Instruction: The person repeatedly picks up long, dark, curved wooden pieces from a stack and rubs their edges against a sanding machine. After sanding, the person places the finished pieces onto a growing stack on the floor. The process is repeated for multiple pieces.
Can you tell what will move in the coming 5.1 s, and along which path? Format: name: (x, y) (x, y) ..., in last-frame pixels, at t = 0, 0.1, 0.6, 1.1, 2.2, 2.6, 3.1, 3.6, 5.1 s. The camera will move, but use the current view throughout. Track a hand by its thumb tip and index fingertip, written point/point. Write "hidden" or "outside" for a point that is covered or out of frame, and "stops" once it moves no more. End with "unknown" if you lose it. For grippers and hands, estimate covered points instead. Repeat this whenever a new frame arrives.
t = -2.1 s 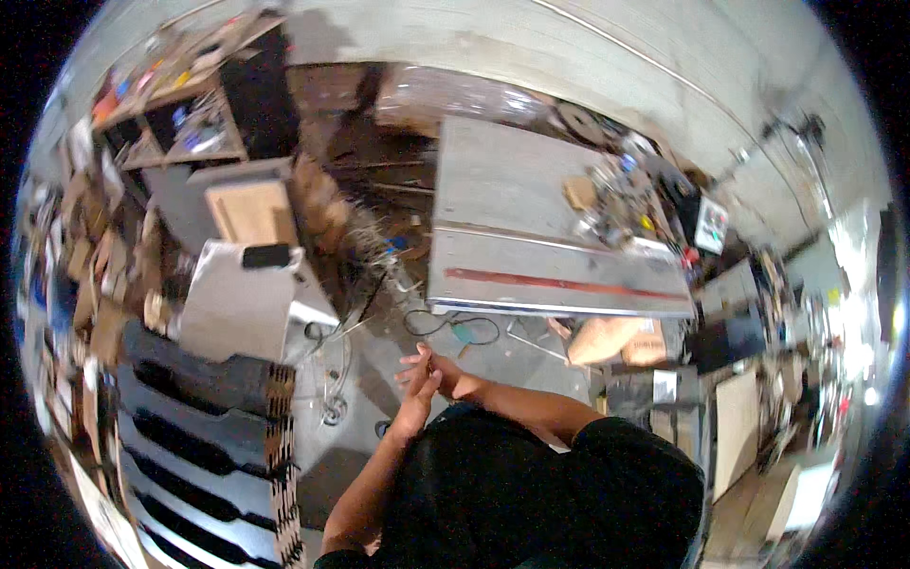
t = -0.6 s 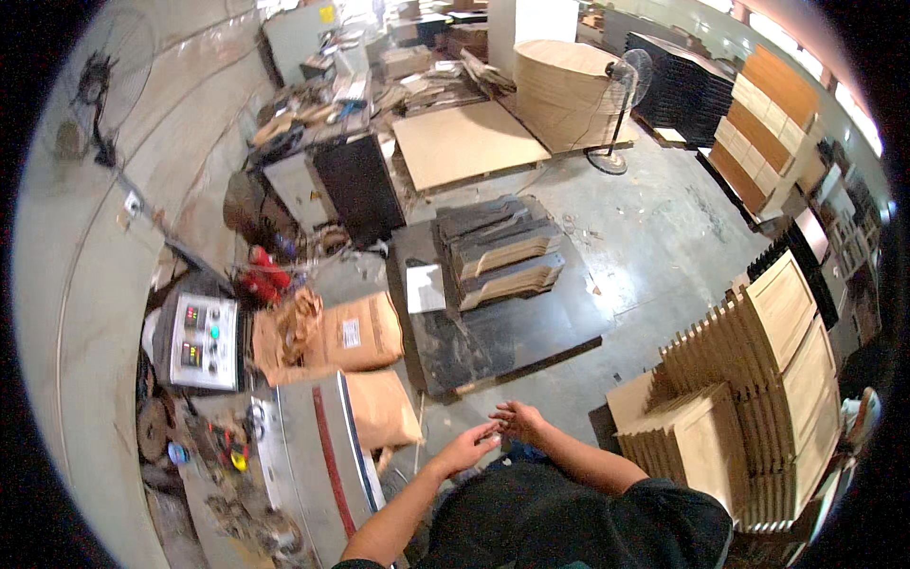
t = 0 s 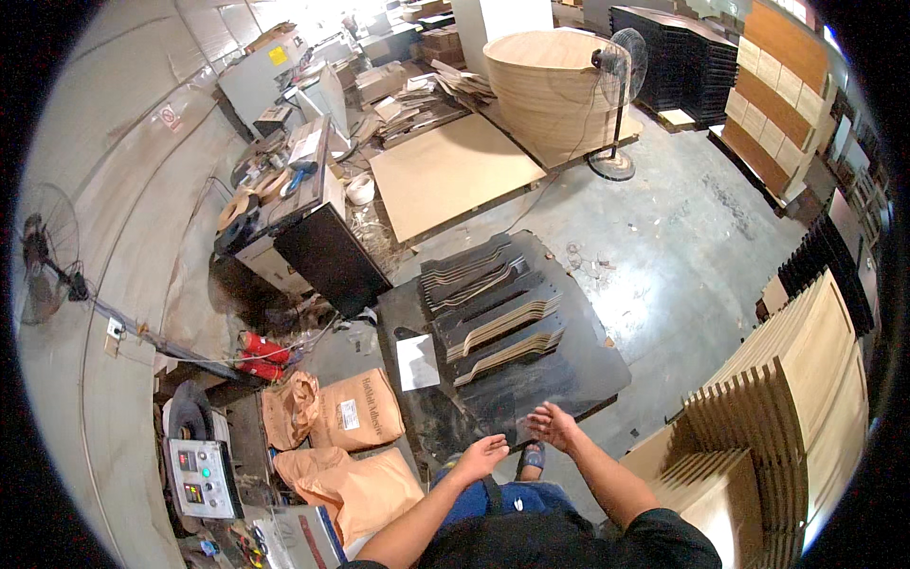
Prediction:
stack of black curved wooden boards: (512, 383) (512, 383) (512, 383) (512, 383) (542, 393) (544, 383) (442, 395) (336, 568) outside
left hand: (506, 448)/(502, 436) (505, 430)/(499, 419) (503, 372)/(491, 362) (505, 368)/(499, 345) (515, 384)/(516, 363) (511, 419)/(486, 370) (446, 504)/(369, 486) outside outside
right hand: (546, 403)/(535, 409) (555, 382)/(545, 388) (541, 370)/(545, 385) (515, 351)/(524, 369) (531, 365)/(522, 374) (531, 384)/(516, 384) (454, 423)/(431, 409) (365, 567)/(352, 566) outside

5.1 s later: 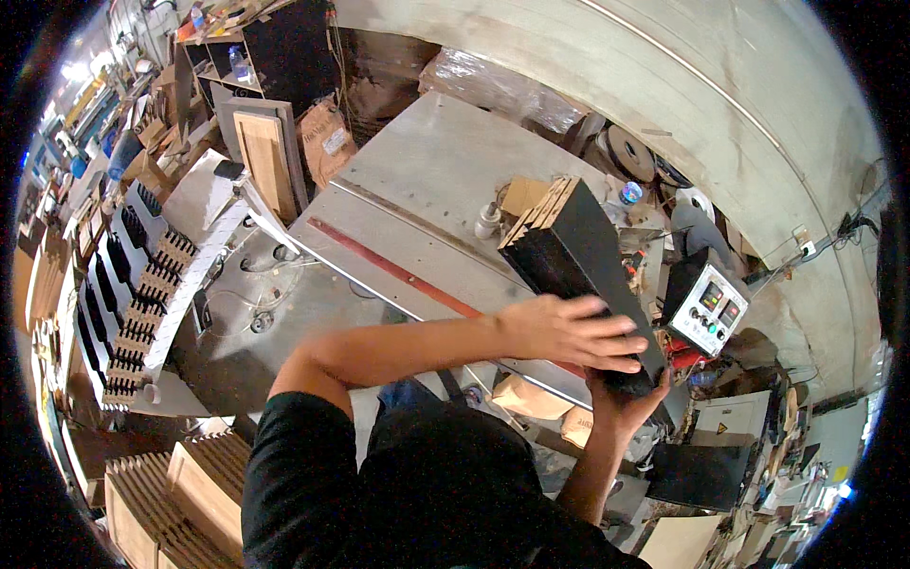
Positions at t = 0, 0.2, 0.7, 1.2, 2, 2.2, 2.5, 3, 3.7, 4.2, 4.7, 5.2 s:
stack of black curved wooden boards: (607, 316) (620, 310) (611, 277) (609, 267) (604, 280) (587, 337) (574, 371) (577, 360) (577, 359) (566, 361) (594, 369) (601, 369)
left hand: (588, 350)/(630, 364) (560, 267)/(538, 208) (522, 212)/(523, 199) (520, 188)/(518, 196) (492, 176)/(505, 191) (481, 216)/(491, 234) (531, 298)/(518, 299) (538, 314)/(537, 304) (505, 298)/(506, 298) (505, 291)/(502, 292) (556, 295)/(546, 292) (557, 294)/(548, 294)
right hand: (667, 368)/(646, 335) (681, 353)/(660, 323) (674, 325)/(651, 304) (676, 322)/(652, 298) (671, 340)/(647, 316) (644, 371)/(620, 354) (612, 398)/(600, 384) (608, 382)/(608, 378) (671, 407)/(662, 408) (644, 405)/(634, 407) (658, 423)/(646, 422) (661, 426)/(650, 423)

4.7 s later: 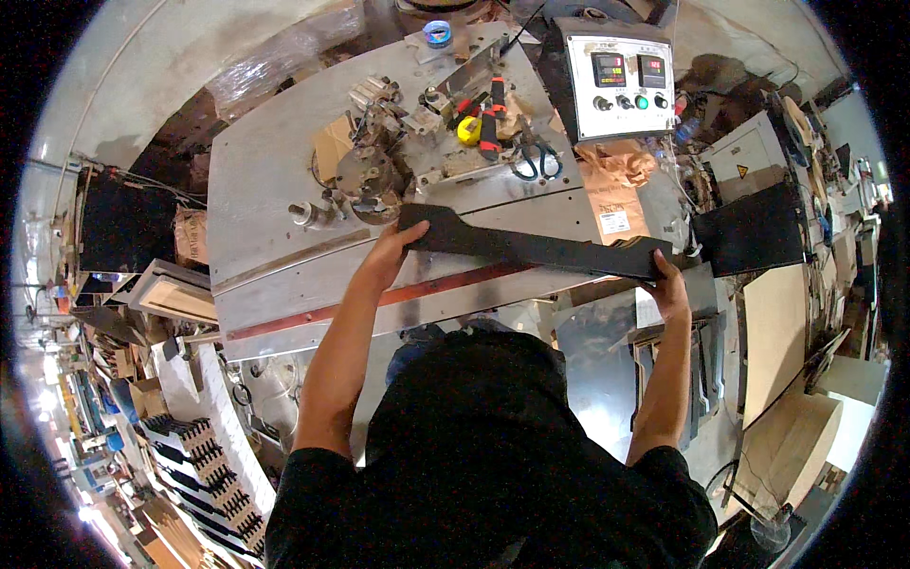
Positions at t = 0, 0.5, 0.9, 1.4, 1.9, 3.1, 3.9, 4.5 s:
stack of black curved wooden boards: (537, 250) (546, 242) (543, 245) (548, 238) (557, 230) (548, 228) (531, 234) (527, 237)
left hand: (425, 222)/(425, 217) (433, 213)/(432, 213) (440, 212)/(440, 213) (460, 206)/(449, 206) (479, 205)/(431, 223) (467, 196)/(435, 220) (419, 292)/(421, 291) (340, 305)/(362, 299)
right hand: (659, 250)/(647, 253) (664, 252)/(651, 253) (660, 259)/(649, 260) (668, 253)/(654, 245) (689, 244)/(669, 239) (678, 239)/(659, 238) (536, 252)/(543, 220) (508, 325)/(501, 289)

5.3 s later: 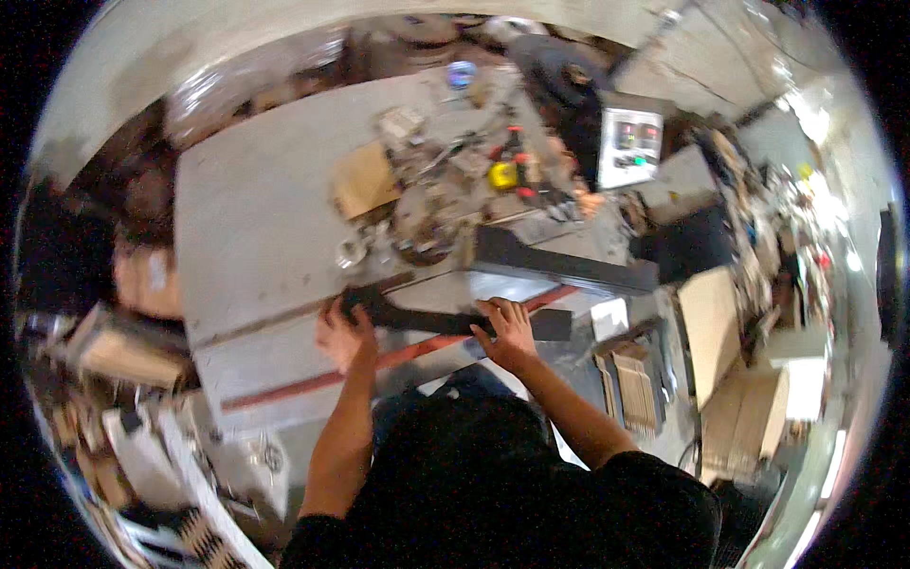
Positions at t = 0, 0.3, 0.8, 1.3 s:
single black curved wooden board: (455, 323) (457, 331) (455, 341) (454, 341)
left hand: (359, 309)/(338, 299) (348, 308)/(323, 298) (341, 316)/(317, 305) (341, 317)/(318, 305)
right hand: (482, 326)/(485, 300) (601, 198)/(621, 183) (597, 171)/(626, 152) (590, 175)/(627, 153)

